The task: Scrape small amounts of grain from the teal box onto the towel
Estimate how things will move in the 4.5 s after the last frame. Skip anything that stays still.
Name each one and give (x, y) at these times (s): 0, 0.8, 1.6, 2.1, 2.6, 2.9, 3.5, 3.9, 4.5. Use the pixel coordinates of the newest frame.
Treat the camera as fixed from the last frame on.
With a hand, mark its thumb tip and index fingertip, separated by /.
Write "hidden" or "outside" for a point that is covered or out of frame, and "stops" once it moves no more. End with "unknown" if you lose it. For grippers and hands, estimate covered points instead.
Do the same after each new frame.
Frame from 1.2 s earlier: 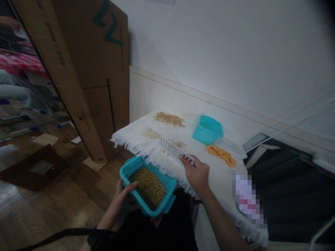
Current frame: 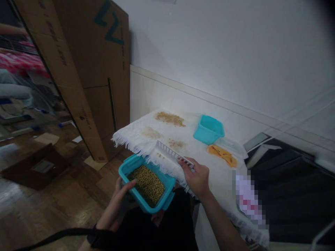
teal plastic box with grain: (147, 184) (147, 184) (147, 185) (148, 187) (150, 187) (152, 188) stops
white slotted plastic scraper: (174, 158) (177, 154) (185, 129) (183, 139) (183, 145) (180, 144) (186, 141) (185, 143) (182, 144)
left hand: (137, 179)/(130, 170) (137, 178)/(129, 171) (137, 178)/(129, 171) (138, 179)/(129, 173) (141, 180)/(134, 172) stops
right hand: (181, 160)/(178, 160) (185, 156)/(185, 159) (191, 129)/(191, 132) (189, 140)/(188, 141) (190, 146)/(187, 145) (187, 145)/(184, 144) (192, 143)/(190, 145) (191, 144)/(189, 147) (189, 145)/(187, 147)

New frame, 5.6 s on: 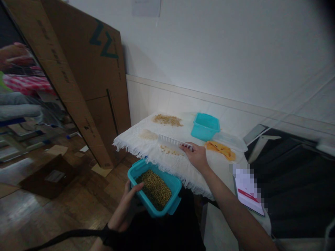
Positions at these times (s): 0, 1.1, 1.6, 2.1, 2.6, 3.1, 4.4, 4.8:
white slotted plastic scraper: (175, 145) (171, 147) (171, 147) (170, 147) (171, 148) (172, 149) (173, 153) (180, 159)
right hand: (180, 145)/(179, 146) (177, 147)/(176, 147) (177, 148)/(176, 148) (177, 149)/(176, 149) (177, 149)/(176, 150) (177, 150)/(177, 151) (180, 156)/(178, 156) (187, 161)/(186, 162)

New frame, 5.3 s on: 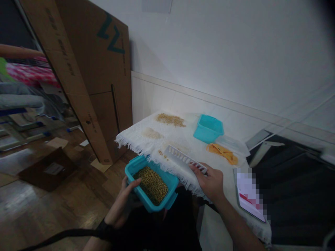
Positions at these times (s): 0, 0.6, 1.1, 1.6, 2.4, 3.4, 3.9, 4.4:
white slotted plastic scraper: (184, 161) (180, 156) (175, 168) (196, 153) (195, 156) (196, 157) (196, 160) (195, 162)
right hand: (192, 165)/(189, 164) (188, 160)/(186, 159) (184, 169)/(180, 168) (203, 155)/(202, 156) (203, 157)/(202, 158) (205, 160)/(203, 161) (205, 162)/(203, 163) (204, 163)/(203, 164)

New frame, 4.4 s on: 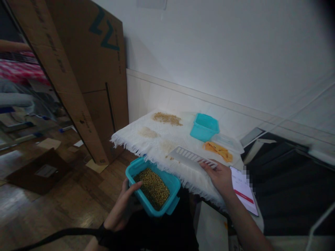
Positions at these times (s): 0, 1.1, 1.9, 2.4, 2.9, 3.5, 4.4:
white slotted plastic scraper: (191, 160) (187, 160) (186, 160) (185, 165) (198, 174) (184, 182) (201, 168)
right hand: (200, 161)/(199, 162) (196, 162)/(194, 163) (194, 162)/(193, 163) (193, 168)/(191, 169) (204, 179)/(201, 177) (191, 190)/(186, 188) (208, 173)/(208, 172)

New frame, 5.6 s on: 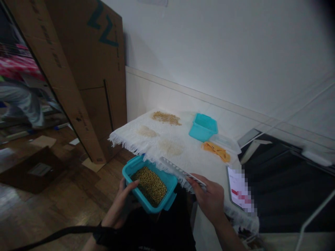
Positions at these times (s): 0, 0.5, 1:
teal plastic box with grain: (150, 184) (149, 186) (145, 192)
white slotted plastic scraper: (182, 173) (175, 151) (171, 137)
left hand: (139, 177)/(134, 171) (138, 179)/(135, 173) (131, 184)/(127, 175)
right hand: (190, 177)/(185, 176) (183, 150)/(185, 150) (176, 132)/(178, 134)

